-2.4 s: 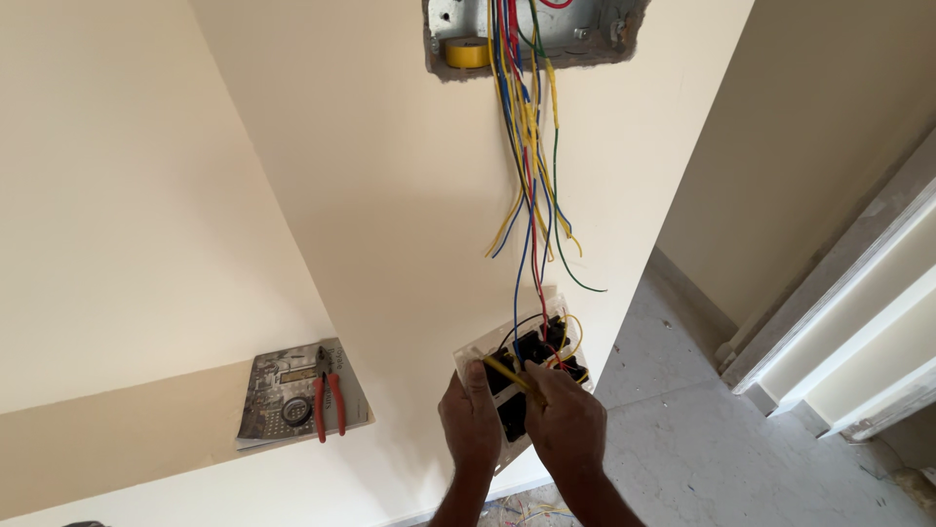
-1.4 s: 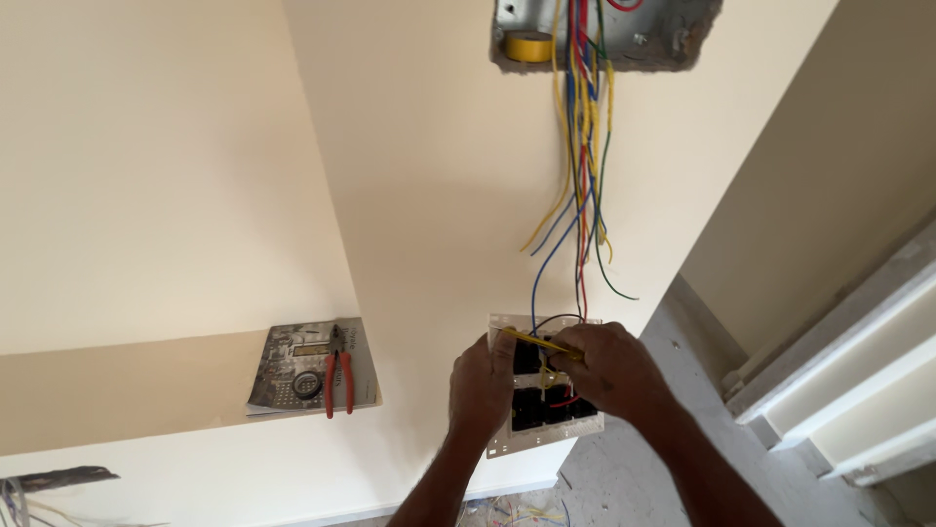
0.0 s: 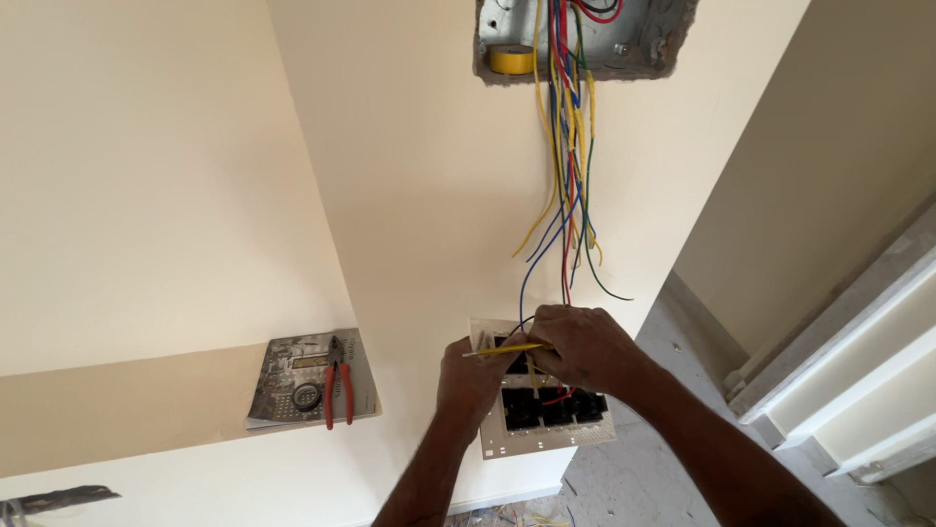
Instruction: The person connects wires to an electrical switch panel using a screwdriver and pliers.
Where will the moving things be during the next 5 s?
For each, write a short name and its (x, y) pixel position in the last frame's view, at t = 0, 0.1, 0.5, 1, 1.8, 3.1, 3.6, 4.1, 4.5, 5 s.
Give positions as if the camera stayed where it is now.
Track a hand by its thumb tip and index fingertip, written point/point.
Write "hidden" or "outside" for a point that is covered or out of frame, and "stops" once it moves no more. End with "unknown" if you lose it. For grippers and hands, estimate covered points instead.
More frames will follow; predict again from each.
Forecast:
white switch panel with black modules: (541, 386) (540, 387) (548, 388) (552, 389) (555, 393) (539, 387) (539, 379) (541, 376) (536, 370) (525, 354)
yellow screwdriver: (512, 348) (512, 353) (534, 332) (532, 331) (529, 332) (525, 377) (625, 359) (626, 358) (612, 351) (594, 335)
left hand: (522, 342)/(518, 353) (522, 340)/(518, 355) (513, 334)/(512, 362) (517, 335)/(513, 368) (514, 336)/(519, 361) (536, 344)/(530, 349) (535, 343)/(526, 345) (536, 342)/(527, 344) (529, 337)/(520, 337) (519, 326)/(511, 322)
right hand: (532, 355)/(542, 346) (532, 361)/(542, 351) (539, 355)/(551, 352) (540, 355)/(554, 348) (546, 357)/(544, 347) (545, 371)/(539, 351) (630, 372)/(636, 362) (629, 361)/(639, 361) (608, 352)/(623, 346) (584, 339)/(616, 344)

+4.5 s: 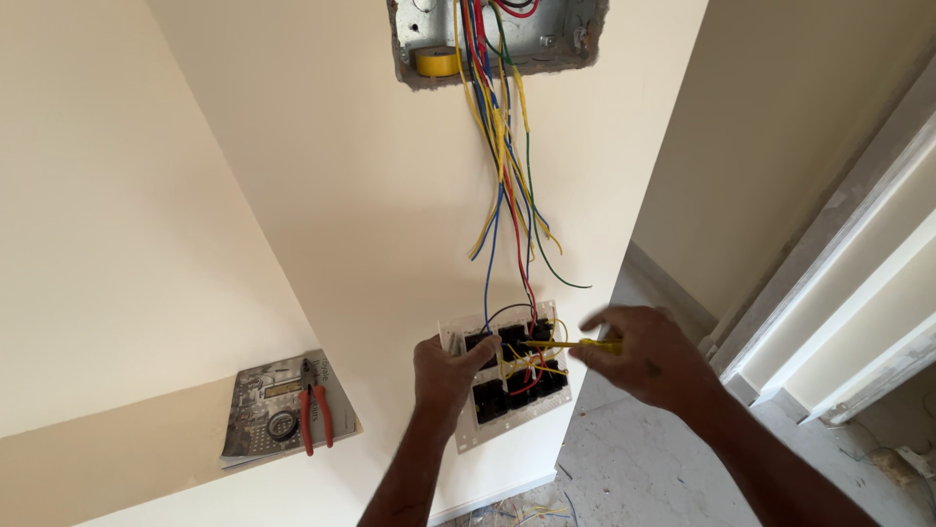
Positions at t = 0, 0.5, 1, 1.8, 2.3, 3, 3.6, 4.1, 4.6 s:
white switch panel with black modules: (506, 373) (494, 359) stops
yellow screwdriver: (576, 346) (558, 332) (555, 332) (554, 335) (554, 339) (556, 333) (553, 335) stops
left hand: (495, 342)/(488, 343) (484, 332)/(477, 328) stops
right hand: (572, 347)/(586, 338) (549, 338)/(580, 338) (553, 344)/(571, 327) (546, 339)/(579, 339) (547, 343)/(571, 334) stops

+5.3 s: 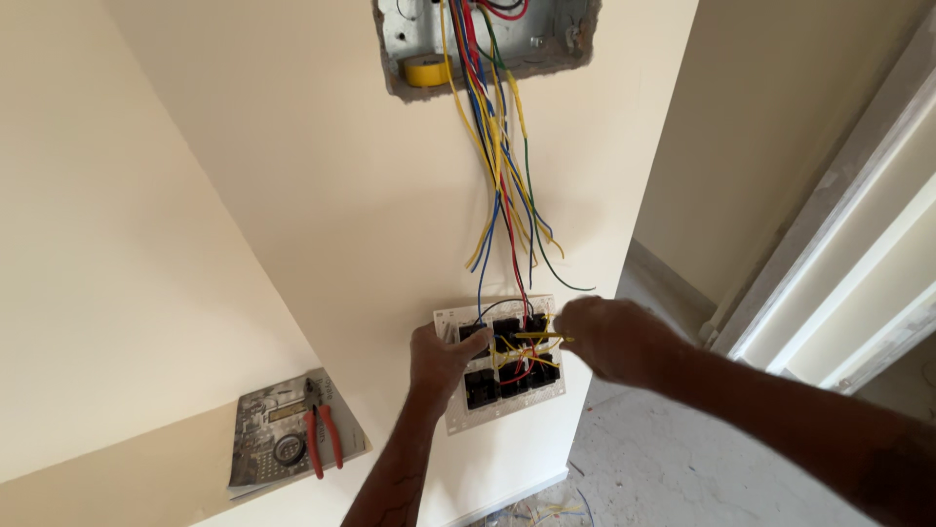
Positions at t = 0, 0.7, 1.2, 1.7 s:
white switch panel with black modules: (499, 362) (501, 358) (498, 357) (523, 340)
yellow screwdriver: (556, 335) (558, 330) (542, 353) (552, 351)
left hand: (489, 333)/(480, 330) (491, 332)/(483, 329) (479, 344)/(466, 339) (510, 371)/(513, 351)
right hand: (558, 344)/(572, 335) (556, 337)/(578, 334) (542, 379)/(547, 356) (547, 372)/(546, 362)

